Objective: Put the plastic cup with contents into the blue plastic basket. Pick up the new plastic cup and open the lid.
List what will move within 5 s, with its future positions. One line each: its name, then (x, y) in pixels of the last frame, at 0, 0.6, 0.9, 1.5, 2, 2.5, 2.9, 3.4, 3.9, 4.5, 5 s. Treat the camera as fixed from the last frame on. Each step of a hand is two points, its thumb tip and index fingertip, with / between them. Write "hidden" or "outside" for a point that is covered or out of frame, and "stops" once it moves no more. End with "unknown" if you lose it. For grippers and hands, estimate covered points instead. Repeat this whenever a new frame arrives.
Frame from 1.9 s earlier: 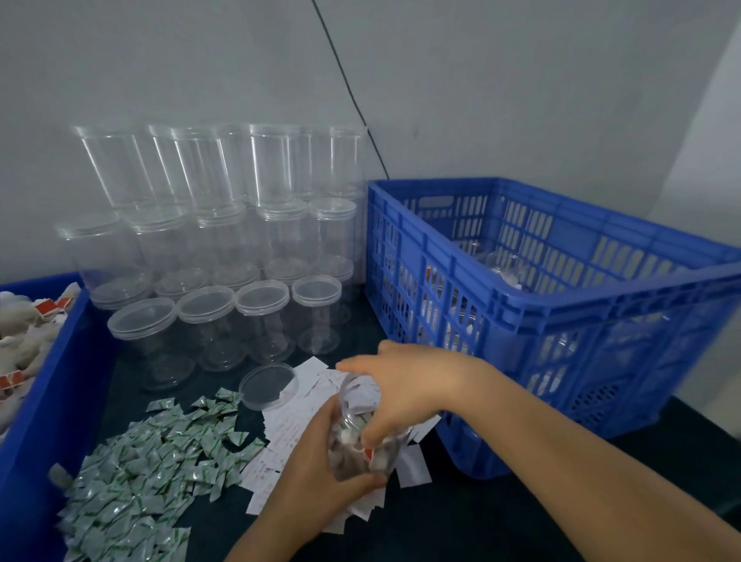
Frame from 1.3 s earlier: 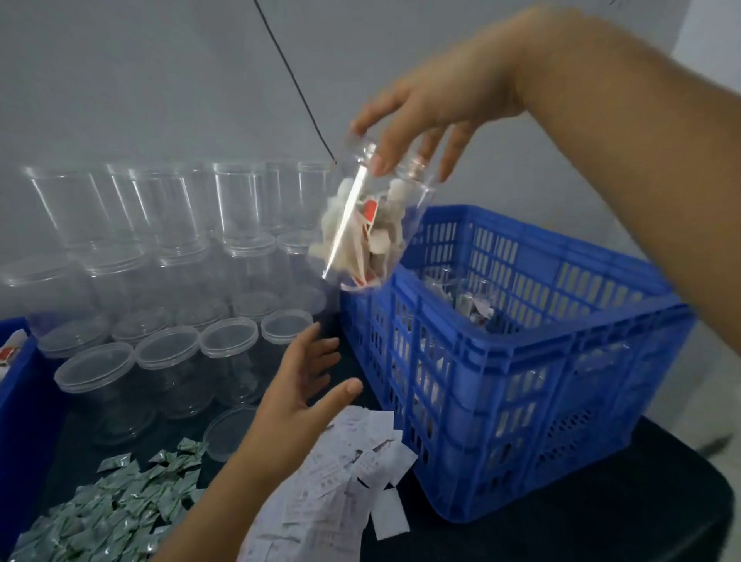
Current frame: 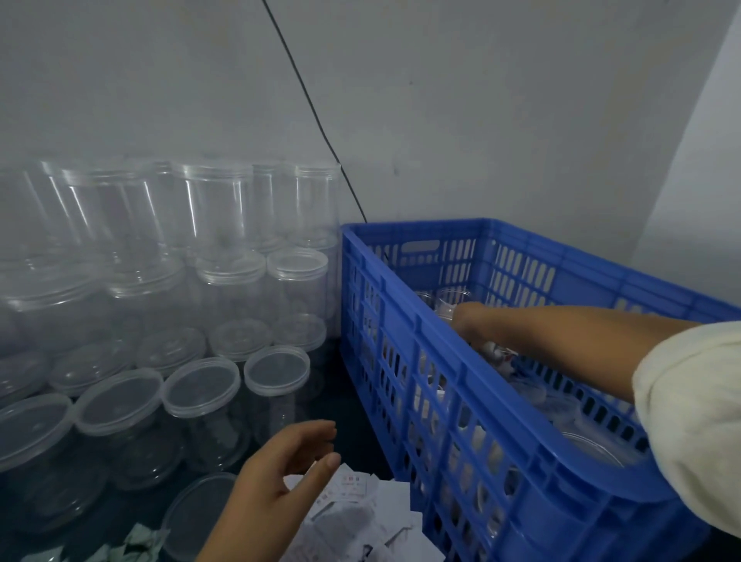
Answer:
clear plastic jar: (279, 402) (279, 402) (279, 402) (275, 410) (298, 400) outside outside outside outside outside outside
clear round jar lid: (277, 369) (277, 369) (277, 369) (268, 366) (288, 345) outside outside outside outside outside outside
left hand: (336, 462)/(338, 430) (319, 486)/(322, 460) (246, 521)/(243, 506) outside outside/(197, 500) outside outside outside outside outside outside
right hand: (442, 343)/(461, 338) (397, 211)/(407, 218) (196, 300)/(238, 286) (235, 394)/(291, 348) (252, 376)/(318, 323) outside/(201, 534) outside/(175, 539) outside outside/(225, 504) outside outside

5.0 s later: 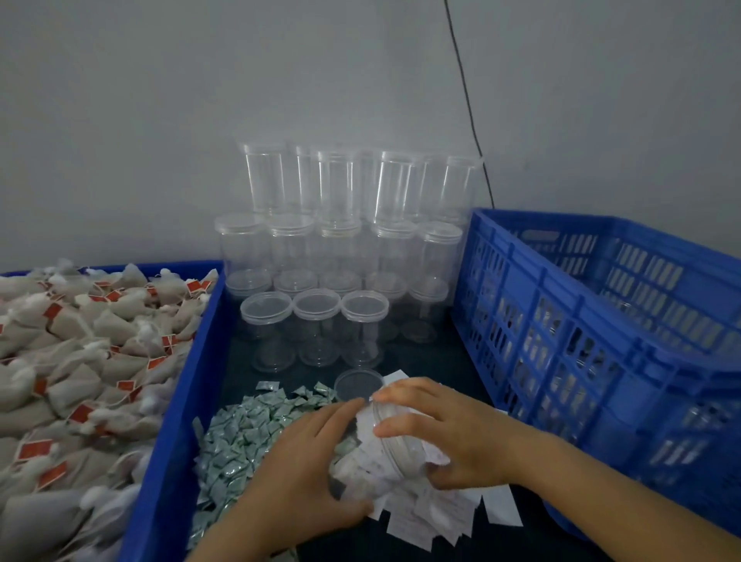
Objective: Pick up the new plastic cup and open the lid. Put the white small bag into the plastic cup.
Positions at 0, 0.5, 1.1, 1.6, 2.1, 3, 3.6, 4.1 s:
clear plastic jar: (361, 451) (324, 412) (312, 403) (269, 440) (239, 477) (240, 479) (244, 480) (250, 482)
clear round jar lid: (397, 439) (432, 347) (428, 370) stops
white sachet with red tag: hidden hidden hidden hidden hidden (182, 372) (234, 444) (243, 483)
left hand: (382, 508)/(371, 395) (355, 446)/(303, 368) (351, 434)/(290, 357) (281, 498)/(256, 383) (134, 428)/(149, 412) (166, 363)/(166, 360) (238, 434)/(234, 425) (254, 445)/(269, 429)
right hand: (421, 457)/(373, 418) (413, 358)/(447, 330) (371, 372)/(372, 347) (252, 507)/(276, 390) (209, 535)/(250, 412) (211, 530)/(253, 416) (209, 527)/(247, 416) (211, 525)/(255, 413)

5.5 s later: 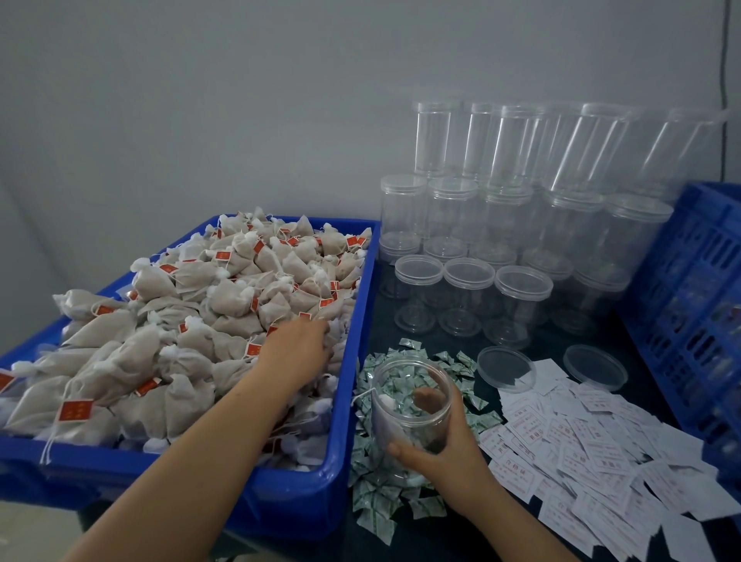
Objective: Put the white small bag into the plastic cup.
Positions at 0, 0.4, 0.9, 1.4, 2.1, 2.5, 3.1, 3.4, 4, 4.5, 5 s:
white sachet with red tag: hidden hidden hidden (340, 279) (425, 382) (429, 405) (419, 435) stops
left hand: (326, 344)/(324, 328) (313, 348)/(315, 333) (318, 330)/(318, 327) (333, 283)/(334, 271) (411, 372)/(421, 362) (427, 391)/(428, 394) (418, 407)/(420, 407) (427, 342)/(432, 344) (282, 307)/(275, 289) (284, 309)/(285, 301) (317, 342)/(308, 317)

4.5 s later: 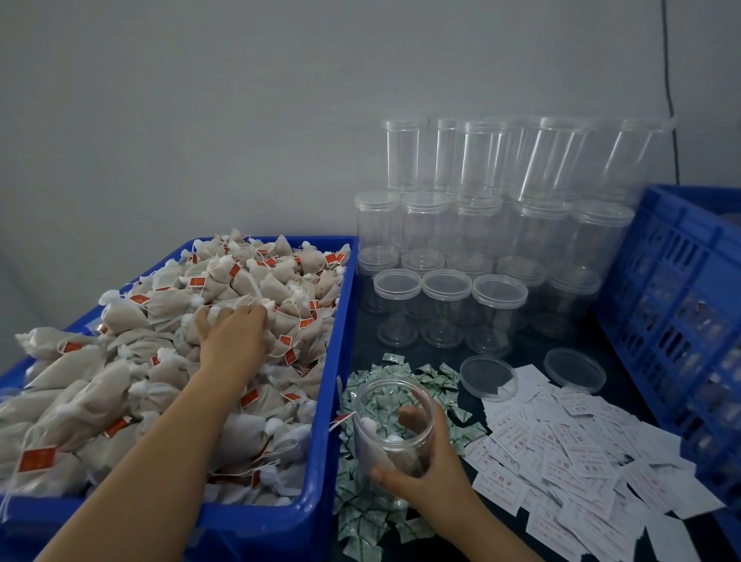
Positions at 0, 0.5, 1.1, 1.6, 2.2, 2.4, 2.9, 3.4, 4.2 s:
clear plastic jar: (393, 438) (395, 438) (394, 439) (393, 442) (394, 451) (394, 453) (394, 445) (393, 438) (394, 437)
white sachet with red tag: hidden (291, 341) (318, 318) (414, 368) (404, 444) (402, 451) (403, 440) stops
left hand: (262, 333)/(263, 325) (297, 365)/(287, 339) (327, 327)/(321, 322) (417, 372)/(414, 365) (410, 416)/(404, 424) (406, 427)/(402, 430) (419, 413)/(426, 412) (302, 337)/(301, 310) (289, 349)/(287, 348)
right hand: (366, 490)/(403, 392) (365, 487)/(405, 392) (366, 492)/(406, 388) (366, 475)/(404, 390) (361, 466)/(399, 386) (362, 467)/(405, 381) (363, 474)/(399, 390) (364, 488)/(403, 391) (365, 491)/(406, 394)

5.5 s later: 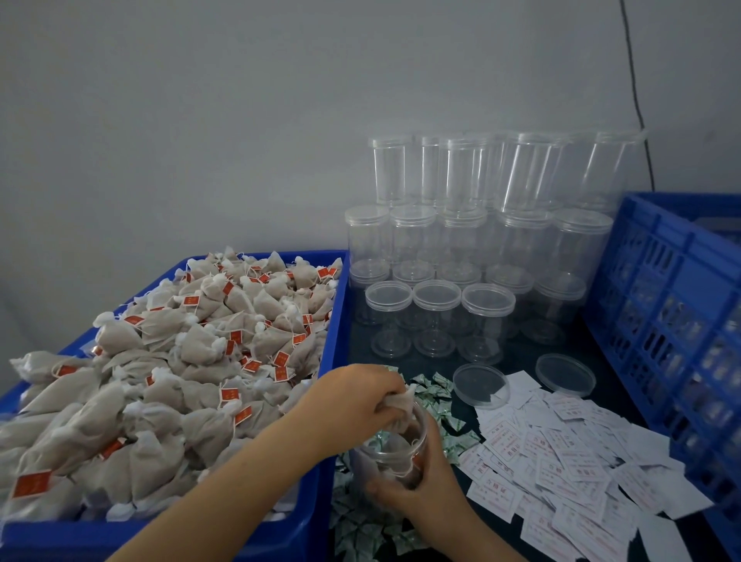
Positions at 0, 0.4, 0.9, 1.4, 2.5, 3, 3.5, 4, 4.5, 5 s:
white sachet with red tag: (398, 407) (401, 436) (400, 459) (397, 467) (396, 449) (398, 448) (399, 449) (395, 449) (394, 454) hidden
white sachet with red tag: hidden hidden hidden hidden hidden hidden (215, 334) (273, 315) (375, 390) (399, 432)
left hand: (400, 398)/(395, 397) (406, 415)/(408, 418) (408, 435)/(404, 454) (408, 441)/(403, 446) (255, 335)/(238, 298) (228, 351)/(214, 339) (225, 340)/(208, 341) (296, 310)/(282, 321) (393, 386)/(393, 376) (413, 426)/(409, 405)
right hand: (357, 484)/(389, 398) (360, 482)/(386, 402) (358, 483)/(392, 397) (362, 482)/(396, 402) (355, 497)/(393, 402) (359, 498)/(394, 405) (360, 497)/(397, 402) (362, 505)/(395, 406) (364, 502)/(398, 405) (367, 487)/(392, 404)

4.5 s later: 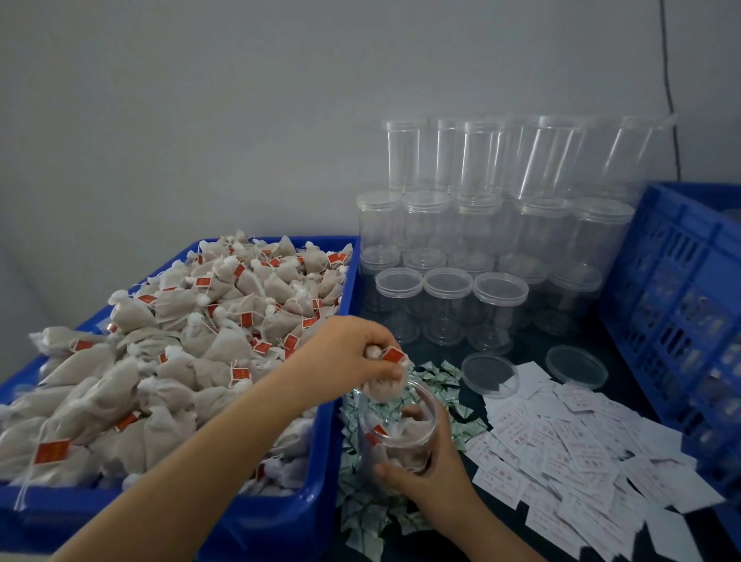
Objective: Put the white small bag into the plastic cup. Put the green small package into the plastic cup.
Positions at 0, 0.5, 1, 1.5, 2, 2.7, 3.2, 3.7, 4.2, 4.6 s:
clear plastic jar: (396, 437) (398, 439) (398, 438) (398, 439) (412, 433) (491, 457) (491, 458) (489, 462) (490, 465) (495, 454)
white sachet with red tag: (384, 373) (408, 416) (406, 421) (404, 439) (420, 427) (498, 456) (497, 458) (496, 456) (497, 461) (504, 452)
small green packet: hidden hidden hidden hidden hidden hidden hidden (471, 413) (493, 441) (489, 438)
left hand: (403, 370)/(403, 360) (422, 410)/(418, 390) (414, 409)/(416, 401) (404, 429)/(407, 435) (441, 379)/(438, 390) (411, 400)/(409, 404) (406, 394)/(408, 400) (500, 403)/(491, 399) (497, 430)/(503, 424) (526, 362)/(524, 368)
right hand: (371, 481)/(407, 389) (374, 467)/(402, 388) (377, 465)/(404, 389) (371, 467)/(405, 387) (384, 467)/(417, 380) (467, 500)/(496, 413) (464, 501)/(496, 415) (463, 498)/(494, 412) (465, 485)/(496, 411) (469, 495)/(504, 408)

